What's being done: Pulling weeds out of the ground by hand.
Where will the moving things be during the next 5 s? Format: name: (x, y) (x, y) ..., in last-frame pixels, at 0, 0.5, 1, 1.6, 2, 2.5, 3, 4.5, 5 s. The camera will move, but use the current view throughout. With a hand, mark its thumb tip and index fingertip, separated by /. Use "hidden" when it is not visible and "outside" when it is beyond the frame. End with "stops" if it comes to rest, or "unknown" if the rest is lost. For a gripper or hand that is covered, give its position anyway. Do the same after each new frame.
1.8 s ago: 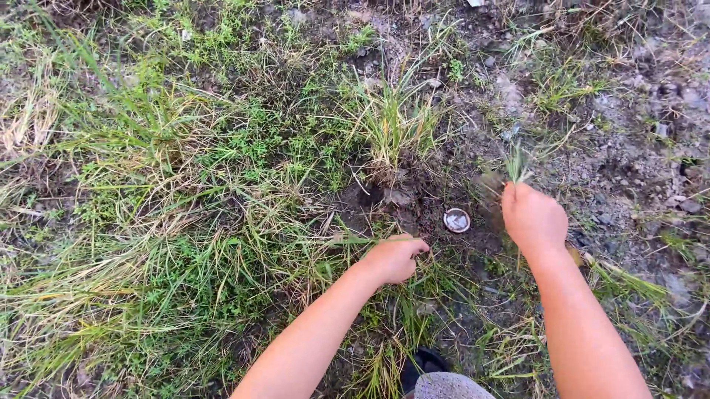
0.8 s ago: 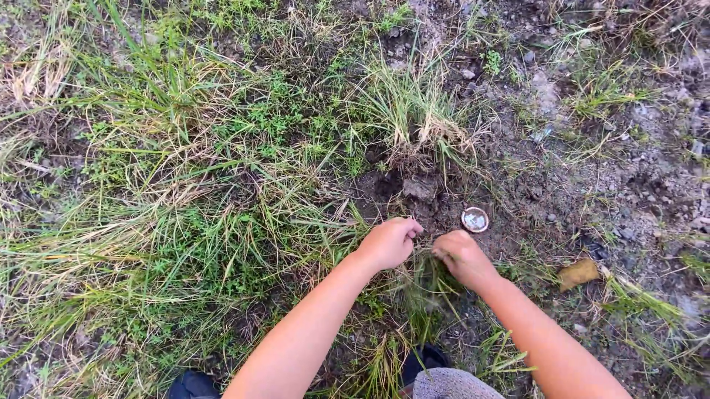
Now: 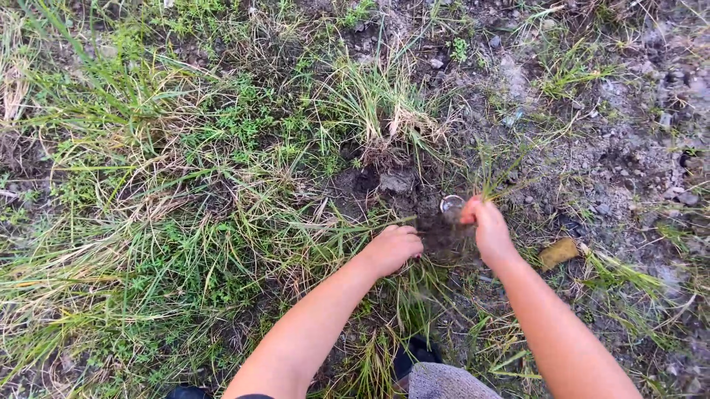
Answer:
yellow-green grass tuft with muddy roots: (472, 208) (419, 271) (429, 225) (437, 223) (443, 226) (446, 146) (420, 98) (326, 129) (347, 158)
left hand: (415, 254)/(418, 252) (410, 231)/(418, 219) (378, 218)/(385, 206) (373, 216)/(379, 204) (378, 216)/(384, 204) (384, 217)/(380, 199) (355, 246)/(355, 214) (222, 180)/(229, 167) (236, 135)/(226, 109)
right hand: (473, 203)/(471, 213) (418, 268)/(418, 255) (420, 233)/(424, 248) (428, 231)/(428, 248) (434, 229)/(432, 243) (442, 148)/(442, 165) (418, 96)/(416, 129) (321, 140)/(325, 146) (339, 175)/(341, 179)

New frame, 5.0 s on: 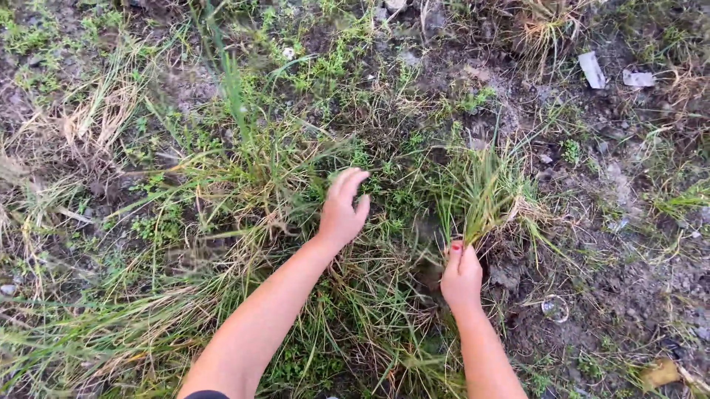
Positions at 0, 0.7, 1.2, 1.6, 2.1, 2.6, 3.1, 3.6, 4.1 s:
yellow-green grass tuft with muddy roots: (468, 233) (511, 259) (512, 260) (519, 233) (467, 204) (474, 221) (484, 229) (557, 195) (544, 196)
small leafy green weeds: (390, 199) (421, 203) (404, 198) (351, 203) (335, 181) (365, 176) (346, 199) (411, 160) (482, 170)
left hand: (367, 197)/(365, 172) (422, 217)/(430, 212) (407, 202)/(409, 203) (353, 203)/(364, 201) (362, 195)/(336, 161) (363, 181)/(366, 176) (344, 195)/(347, 198) (421, 159)/(411, 182) (485, 180)/(460, 157)
right hand: (453, 247)/(451, 250) (494, 264)/(485, 266) (497, 266)/(489, 266) (508, 237)/(496, 239) (460, 207)/(451, 209) (468, 226)/(455, 230) (475, 232)/(464, 237) (540, 203)/(528, 205) (559, 207)/(577, 195)

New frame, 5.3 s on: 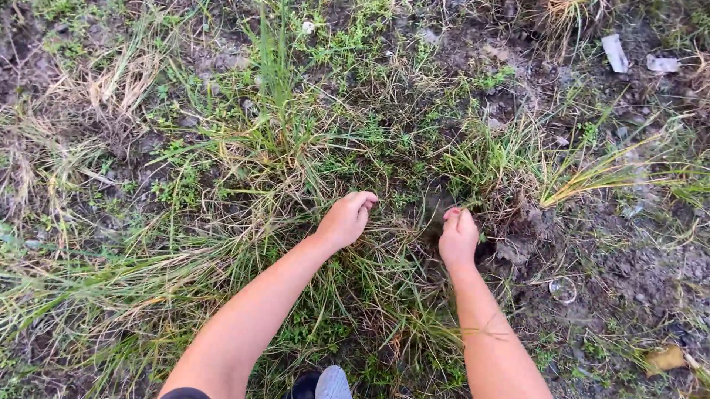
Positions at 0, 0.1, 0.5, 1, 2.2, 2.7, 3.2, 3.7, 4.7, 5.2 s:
bunch of green and dry grass with roots: (446, 213) (447, 224) (428, 233) (423, 229) (533, 253) (498, 237) (477, 202) (418, 156) (365, 148) (442, 187)
small handful of thin grass: hidden hidden hidden hidden (383, 220) (389, 209) (336, 211) (324, 174) (335, 150) (349, 155)
left hand: (365, 212)/(376, 200) (367, 203)/(374, 195) (364, 229)/(378, 209) (377, 226)/(381, 209) (385, 228)/(403, 212) (389, 211)/(392, 209) (337, 215)/(342, 219) (332, 174)/(324, 180) (340, 155)/(332, 136) (357, 156)/(325, 123)
right hand: (452, 210)/(445, 218) (458, 223)/(451, 227) (420, 255)/(423, 226) (413, 236)/(405, 244) (546, 247)/(533, 253) (499, 235)/(488, 239) (468, 198)/(454, 205) (394, 165)/(398, 169) (358, 147)/(359, 140) (421, 182)/(428, 181)

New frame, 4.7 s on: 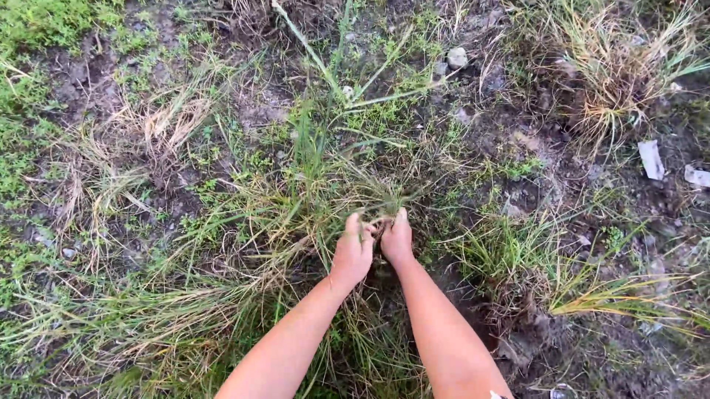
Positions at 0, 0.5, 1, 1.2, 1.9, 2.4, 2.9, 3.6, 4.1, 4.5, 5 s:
bunch of green and dry grass with roots: (394, 208) (467, 268) (469, 237) (474, 230) (588, 269) (608, 268) (552, 242) stops
small handful of thin grass: (364, 224) (378, 231) (391, 229) (392, 227) (429, 242) (536, 241) (516, 239) stops
tuft of green grass blades: hidden hidden hidden hidden hidden hidden hidden (376, 183) (351, 156) (361, 152) (392, 185)
left hand: (369, 235)/(364, 213) (386, 237)/(360, 200) (396, 234)/(399, 231) (387, 223)/(389, 219) (430, 242)/(433, 235) (566, 263)/(537, 248) (500, 295)/(491, 259) (322, 225)/(320, 199) (301, 244)/(301, 217) stops
right hand: (388, 218)/(390, 211) (447, 274)/(454, 274) (452, 248)/(466, 241) (464, 238)/(473, 233) (570, 276)/(581, 275) (583, 273)/(602, 262) (575, 249)/(611, 239) (374, 209)/(374, 200) (345, 158)/(354, 142) (362, 151)/(358, 154) (392, 188)/(386, 192)

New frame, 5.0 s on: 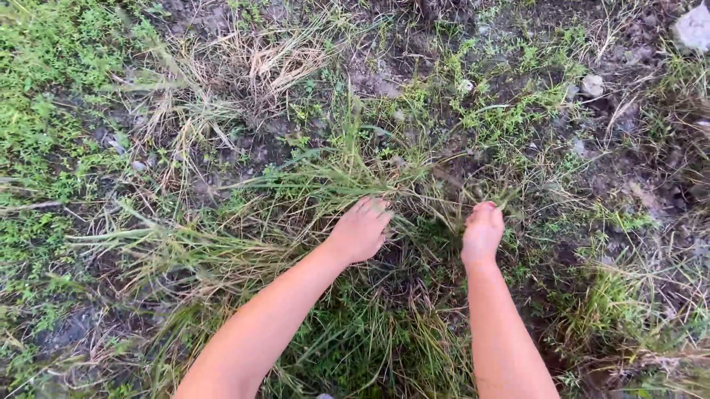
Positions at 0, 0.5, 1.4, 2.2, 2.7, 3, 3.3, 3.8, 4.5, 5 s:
tuft of green grass blades: (486, 203) (439, 165) (427, 168) (518, 256) (545, 282) (546, 281) (545, 278) (541, 278) (552, 278) (558, 276)
tall grass clump with seed heads: (361, 183) (361, 183) (385, 166) (369, 161) (371, 168) (373, 169) (376, 165) (375, 165) (374, 173) (374, 179)
left hand: (381, 236)/(391, 211) (381, 239)/(398, 216) (415, 201)/(402, 172) (404, 189)/(400, 180) (408, 191)/(403, 186) (421, 183)/(415, 166) (414, 178)/(412, 186) (411, 167)/(408, 195) (412, 170)/(408, 197) (414, 175)/(407, 199)
right hand: (484, 205)/(476, 208) (423, 175)/(435, 162) (424, 171)/(417, 175) (525, 256)/(517, 271) (550, 282)/(538, 296) (550, 281)/(538, 294) (549, 277)/(537, 289) (543, 275)/(532, 288) (555, 273)/(546, 282) (560, 269)/(552, 279)

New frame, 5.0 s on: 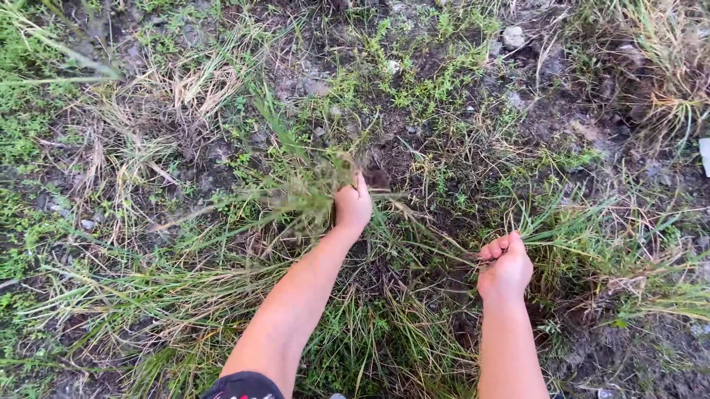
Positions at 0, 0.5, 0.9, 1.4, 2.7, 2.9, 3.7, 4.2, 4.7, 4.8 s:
tuft of green grass blades: (515, 237) (514, 211) (520, 152) (478, 149) (484, 179) (491, 175) (403, 170) (421, 160) (485, 164) (508, 159)
tall grass clump with seed heads: (335, 183) (314, 187) (315, 195) (334, 204) (372, 200) (359, 198) (319, 243) (324, 242) (348, 218) (363, 215)
left hand: (361, 171)/(363, 196) (333, 184)/(341, 217) (334, 197)/(347, 221) (357, 203)/(368, 231) (403, 213)/(400, 206) (379, 212)/(377, 213) (335, 246)/(344, 247) (338, 248)/(348, 251) (371, 226)/(371, 225) (390, 229)/(378, 215)
right hand: (516, 230)/(510, 241) (518, 204)/(506, 219) (504, 162)/(504, 179) (462, 177)/(466, 175) (467, 202)/(472, 195) (469, 199)/(478, 188) (405, 180)/(406, 175) (419, 172)/(418, 172) (477, 183)/(474, 185) (498, 174)/(498, 179)

